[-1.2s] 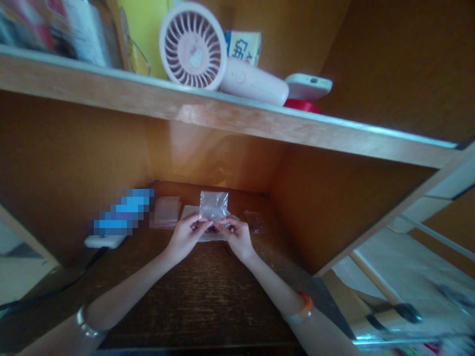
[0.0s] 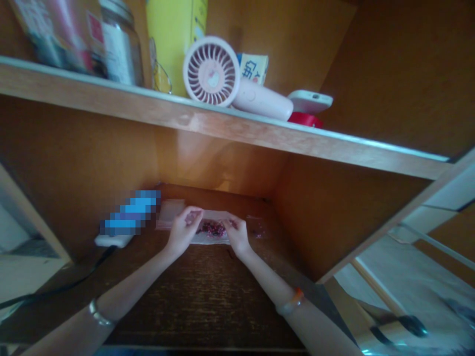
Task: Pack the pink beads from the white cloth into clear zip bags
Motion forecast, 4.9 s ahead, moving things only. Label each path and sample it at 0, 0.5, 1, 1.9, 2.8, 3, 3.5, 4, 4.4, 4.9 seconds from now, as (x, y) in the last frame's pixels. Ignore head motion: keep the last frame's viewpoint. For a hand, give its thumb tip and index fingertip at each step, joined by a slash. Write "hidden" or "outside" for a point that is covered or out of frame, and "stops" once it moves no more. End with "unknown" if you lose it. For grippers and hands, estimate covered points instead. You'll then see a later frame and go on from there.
clear zip bag: (213, 215) (175, 201) (173, 205) (170, 213) stops
clear zip bag: (257, 226) (257, 226) (257, 226) hidden hidden hidden (242, 221) (219, 224) (218, 225) (217, 229)
left hand: (202, 212)/(202, 212) (170, 197)/(169, 197) (179, 204)/(178, 203) (191, 214)/(191, 201) (212, 226)/(216, 221) (212, 228)/(218, 225) (213, 226)/(215, 206) (217, 229)/(212, 230) (211, 224)/(205, 234) (218, 240)/(219, 244)
right hand: (221, 216)/(217, 215) (187, 214)/(186, 214) (184, 223)/(183, 226) (252, 221)/(250, 219) (242, 226)/(244, 227) (241, 227)/(243, 229) (240, 217)/(235, 214) (227, 228)/(222, 226) (229, 227)/(231, 236) (222, 233)/(224, 249)

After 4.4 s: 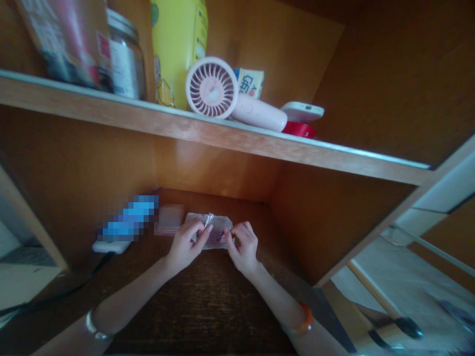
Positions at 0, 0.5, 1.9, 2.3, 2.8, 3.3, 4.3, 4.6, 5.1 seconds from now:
clear zip bag: (217, 229) (216, 234) (231, 230) (227, 234) (226, 231) (222, 222) (225, 224) (231, 223) (227, 222)
left hand: (209, 229)/(204, 239) (217, 245)/(218, 249) (213, 234)/(215, 236) (208, 229)/(210, 230) (209, 234)/(217, 232) (212, 234)/(221, 223) (212, 235)/(226, 230) (211, 234)/(217, 234) (213, 243)/(216, 232)
right hand: (227, 231)/(229, 240) (221, 238)/(223, 254) (221, 237)/(218, 239) (217, 242)/(216, 246) (215, 242)/(213, 244) (224, 225)/(223, 224) (228, 221)/(221, 227) (231, 221)/(229, 221) (220, 232)/(233, 217)

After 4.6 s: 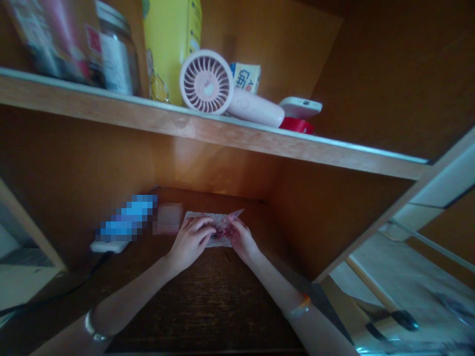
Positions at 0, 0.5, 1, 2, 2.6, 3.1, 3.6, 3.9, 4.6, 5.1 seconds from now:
clear zip bag: (230, 221) (226, 220) (228, 216) (222, 211) (218, 208) (217, 207) (218, 209) stops
left hand: (210, 232)/(216, 232) (212, 241)/(215, 230) (212, 242)/(215, 231) (209, 225)/(209, 227) (205, 220)/(205, 222) (207, 222)/(208, 224) (211, 225)/(211, 227) stops
right hand: (230, 218)/(228, 219) (219, 230)/(232, 215) (225, 227)/(226, 225) (224, 225)/(225, 221) (223, 224)/(222, 225) (221, 227)/(219, 227) (220, 228)/(218, 229) stops

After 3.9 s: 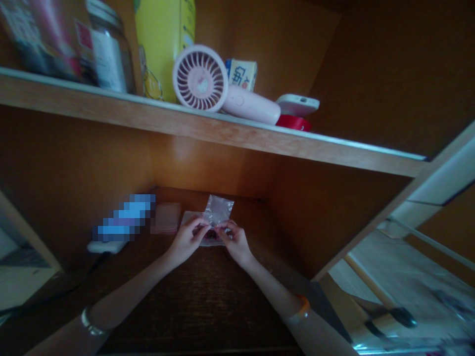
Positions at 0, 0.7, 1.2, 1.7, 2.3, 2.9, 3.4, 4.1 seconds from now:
clear zip bag: (217, 211) (217, 212) (215, 211) (213, 212) (218, 207) (213, 206) (186, 203) (164, 209)
left hand: (209, 226)/(210, 229) (211, 228)/(212, 230) (210, 227)/(211, 229) (209, 227)/(210, 228) (206, 221)/(207, 223) (200, 220)/(199, 223) (180, 215)/(175, 209) (169, 217)/(173, 214)
right hand: (217, 228)/(215, 230) (216, 230)/(214, 231) (217, 228)/(215, 230) (217, 228)/(216, 229) (221, 224)/(220, 226) (220, 223)/(217, 224) (194, 216)/(190, 217) (179, 219)/(179, 221)

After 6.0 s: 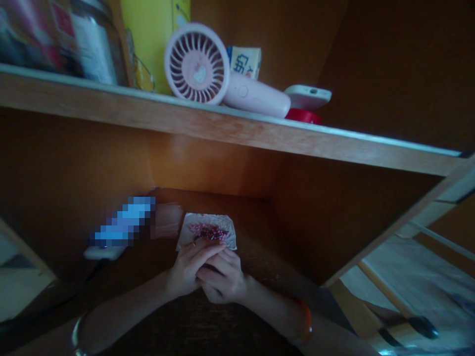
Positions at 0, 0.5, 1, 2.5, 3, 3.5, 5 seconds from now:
right hand: (205, 277)/(193, 277) (192, 298)/(206, 257) (196, 302)/(212, 264) (210, 247)/(215, 223) (210, 248)/(213, 225) (210, 250)/(214, 225) (205, 255)/(210, 222)

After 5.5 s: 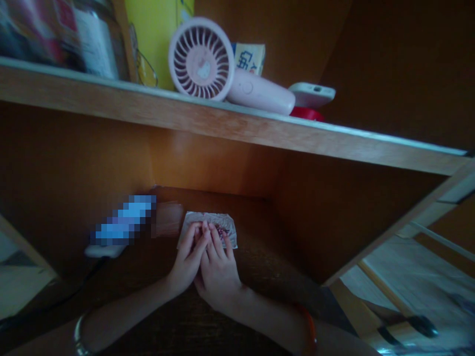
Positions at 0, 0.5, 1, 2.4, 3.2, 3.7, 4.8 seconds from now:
left hand: (209, 234)/(210, 232) (208, 233)/(210, 233) (208, 233)/(211, 231) (207, 232)/(209, 221) (203, 224)/(211, 221) (176, 220)/(179, 213) (213, 242)/(214, 217)
right hand: (194, 272)/(196, 233) (191, 273)/(197, 232) (191, 272)/(198, 233) (190, 272)/(198, 234) (194, 269)/(197, 233) (197, 263)/(199, 233) (209, 240)/(203, 231)

